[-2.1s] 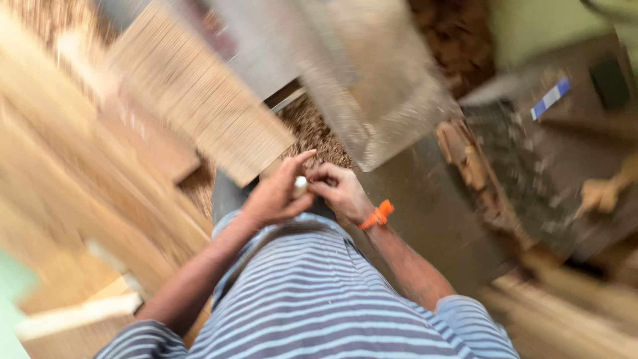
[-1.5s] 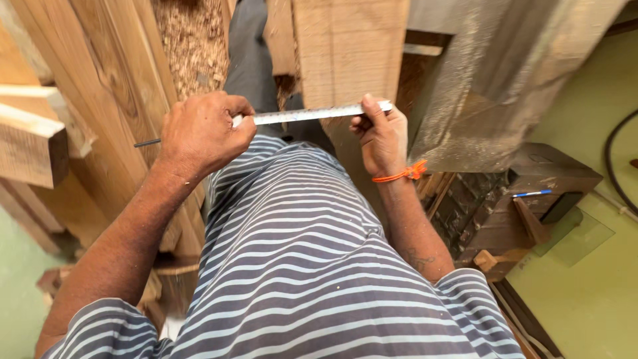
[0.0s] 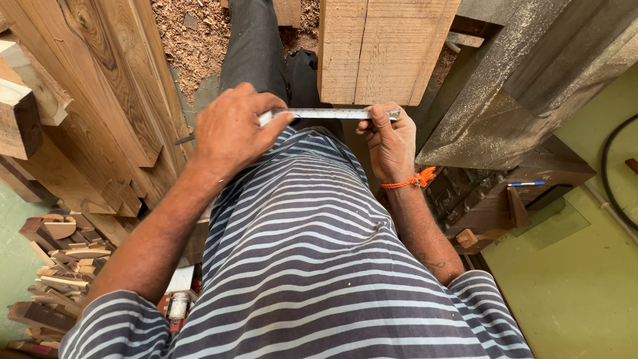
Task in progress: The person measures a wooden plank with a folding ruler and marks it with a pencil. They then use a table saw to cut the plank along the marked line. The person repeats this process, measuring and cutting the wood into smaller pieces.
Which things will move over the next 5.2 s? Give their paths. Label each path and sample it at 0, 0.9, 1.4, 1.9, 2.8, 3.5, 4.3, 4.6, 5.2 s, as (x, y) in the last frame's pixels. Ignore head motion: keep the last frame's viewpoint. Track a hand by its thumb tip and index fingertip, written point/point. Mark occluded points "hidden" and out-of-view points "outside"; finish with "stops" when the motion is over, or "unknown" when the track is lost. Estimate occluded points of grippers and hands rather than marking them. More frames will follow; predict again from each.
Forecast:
white and orange tape measure: (267, 118) (273, 112) (280, 108) (277, 111) (256, 102) outside outside outside outside
wide wooden plank with pencil lines: (381, 50) (381, 50) (381, 50) (381, 50) (381, 50) (365, 26) (394, 16) stops
left hand: (289, 119)/(277, 115) (285, 113)/(288, 109) (289, 107)/(291, 104) (285, 112)/(284, 107) (268, 100)/(267, 99) outside outside outside outside
right hand: (379, 109)/(374, 114) (385, 90)/(381, 98) (349, 94)/(339, 100) (367, 94)/(346, 102) (387, 94)/(366, 104) (369, 127)/(389, 101) outside outside outside

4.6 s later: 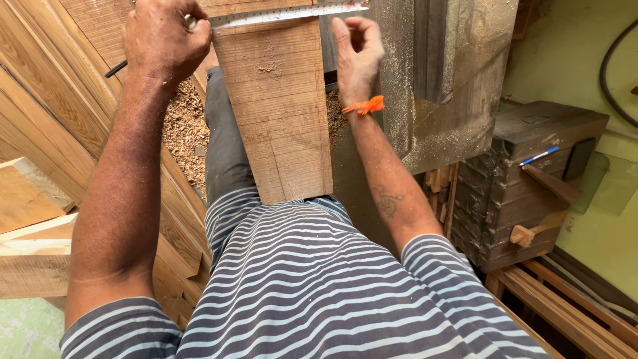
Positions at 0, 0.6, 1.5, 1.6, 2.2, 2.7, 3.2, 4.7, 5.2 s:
white and orange tape measure: (192, 22) (185, 17) (178, 17) (176, 18) (177, 19) (183, 19) (184, 19) (135, 26) (144, 24)
wide wooden plank with pencil lines: (279, 105) (279, 105) (279, 105) (279, 105) (279, 105) (279, 105) (279, 105) (282, 90) (280, 94)
left hand: (196, 25)/(200, 21) (188, 18)/(192, 19) (188, 21)/(188, 14) (186, 21)/(186, 14) (187, 24)/(185, 14) (195, 22)/(191, 15) (195, 23)/(192, 15) (148, 25)/(151, 18) (156, 24)/(154, 20)
right hand: (336, 26)/(345, 25) (331, 5)/(327, 10) (329, 3)/(328, 12) (334, 3)/(331, 14) (335, 1)/(331, 12) (334, 2)/(330, 13) (334, 3)/(330, 13) (302, 45)/(329, 25) (301, 48)/(328, 26)

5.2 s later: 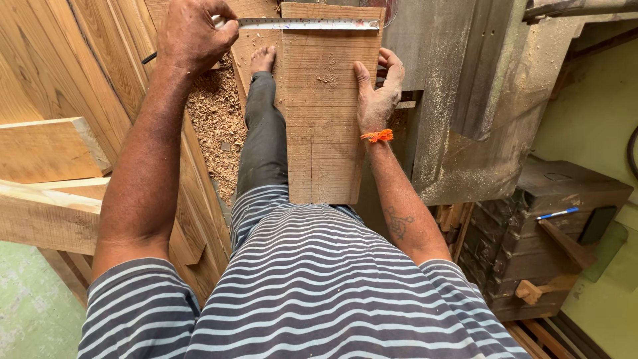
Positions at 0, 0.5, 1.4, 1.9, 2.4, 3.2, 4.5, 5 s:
white and orange tape measure: (219, 22) (226, 22) (254, 26) (253, 24) (252, 24) (253, 24) (254, 80) (276, 150)
left hand: (230, 23)/(229, 20) (239, 25)/(234, 22) (273, 26)/(255, 24) (270, 26)/(253, 23) (268, 26)/(253, 20) (271, 31)/(256, 21) (282, 81)/(269, 62) (297, 153)/(291, 146)
right hand: (353, 66)/(379, 51) (354, 65)/(379, 52) (355, 65)/(380, 52) (354, 65)/(380, 52) (353, 65)/(379, 50) (354, 66)/(379, 52) (354, 137)/(372, 123) (351, 185)/(357, 169)

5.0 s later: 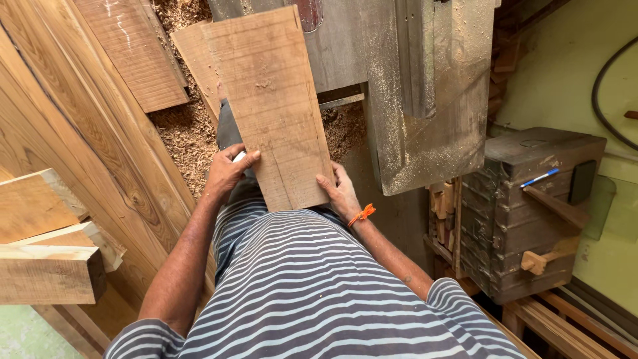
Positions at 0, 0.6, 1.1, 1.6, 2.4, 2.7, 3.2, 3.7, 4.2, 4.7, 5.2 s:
white and orange tape measure: (239, 157) (264, 155) (226, 146) (227, 145) (396, 163) (439, 166) (363, 161) (230, 165) (232, 159) stops
wide wooden plank with pencil lines: (273, 112) (268, 90) stops
left hand: (258, 155)/(255, 151) (290, 162)/(258, 113) (243, 143)/(233, 137) (239, 142)/(234, 139) (392, 182)/(407, 141) (382, 190)/(389, 177) (338, 201)/(327, 169) (238, 163)/(235, 155) (236, 155)/(234, 153) stops
right hand: (318, 177)/(325, 163) (314, 159)/(314, 138) (322, 95)/(326, 87) (324, 97)/(330, 93) (394, 165)/(402, 145) (446, 171)/(455, 159) (370, 171)/(370, 147) (324, 113)/(324, 110) (324, 114)/(327, 116) stops

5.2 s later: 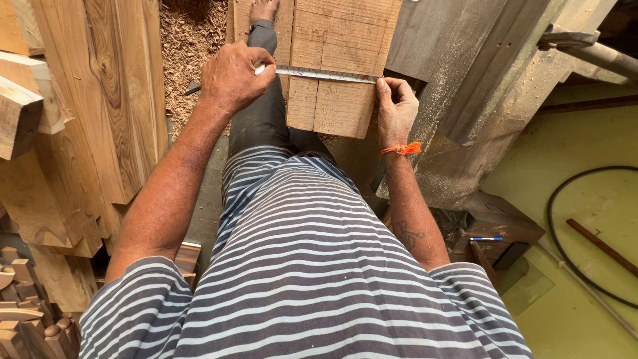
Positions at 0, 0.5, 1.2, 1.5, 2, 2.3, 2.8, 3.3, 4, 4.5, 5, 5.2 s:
white and orange tape measure: (260, 69) (270, 70) outside outside outside outside outside (582, 64) (602, 59) (598, 61) (596, 62) (596, 66)
wide wooden plank with pencil lines: (340, 52) (340, 52) (340, 52) (368, 4) (369, 1) (368, 2) outside stops
metal saw fence with guide rod: (514, 38) (514, 38) (514, 38) (514, 38) (514, 38) (514, 38) (514, 38) (506, 37) (493, 39) (486, 39) (476, 41) (470, 42)
left hand: (268, 68)/(266, 65) (281, 68)/(276, 65) outside outside outside outside outside outside outside outside outside outside
right hand: (380, 80)/(378, 84) (379, 77)/(377, 82) (331, 126)/(350, 103) (322, 131)/(342, 103) (322, 131)/(342, 104) (322, 132)/(341, 107) (561, 121)/(568, 114) outside outside outside outside outside

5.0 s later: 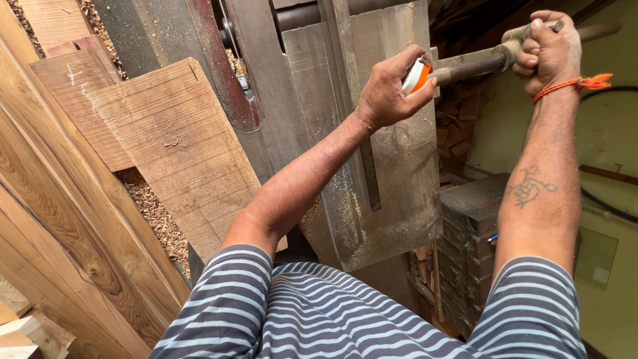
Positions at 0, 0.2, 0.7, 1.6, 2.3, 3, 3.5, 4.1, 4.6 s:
white and orange tape measure: (417, 76) (417, 80) (412, 144) (406, 248) stops
wide wooden plank with pencil lines: (182, 156) (182, 156) (182, 156) (268, 194) (317, 212) (311, 172) (310, 159) (309, 141) (310, 135)
metal saw fence with guide rod: (354, 80) (353, 82) (362, 163) stops
left hand: (432, 80)/(425, 66) (434, 86)/(426, 72) (461, 178)/(478, 123) (266, 312)/(265, 294) (291, 262)/(288, 250) (281, 218)/(283, 217) (279, 203)/(280, 201) (275, 184)/(274, 178) (288, 221)/(281, 200)
right hand: (539, 24)/(542, 18) (548, 21)/(548, 20) (471, 172)/(456, 146) (287, 286)/(295, 270) (326, 331)/(334, 319) (327, 282)/(320, 256) (325, 269)/(317, 243) (322, 252)/(314, 222) (322, 234)/(315, 202)

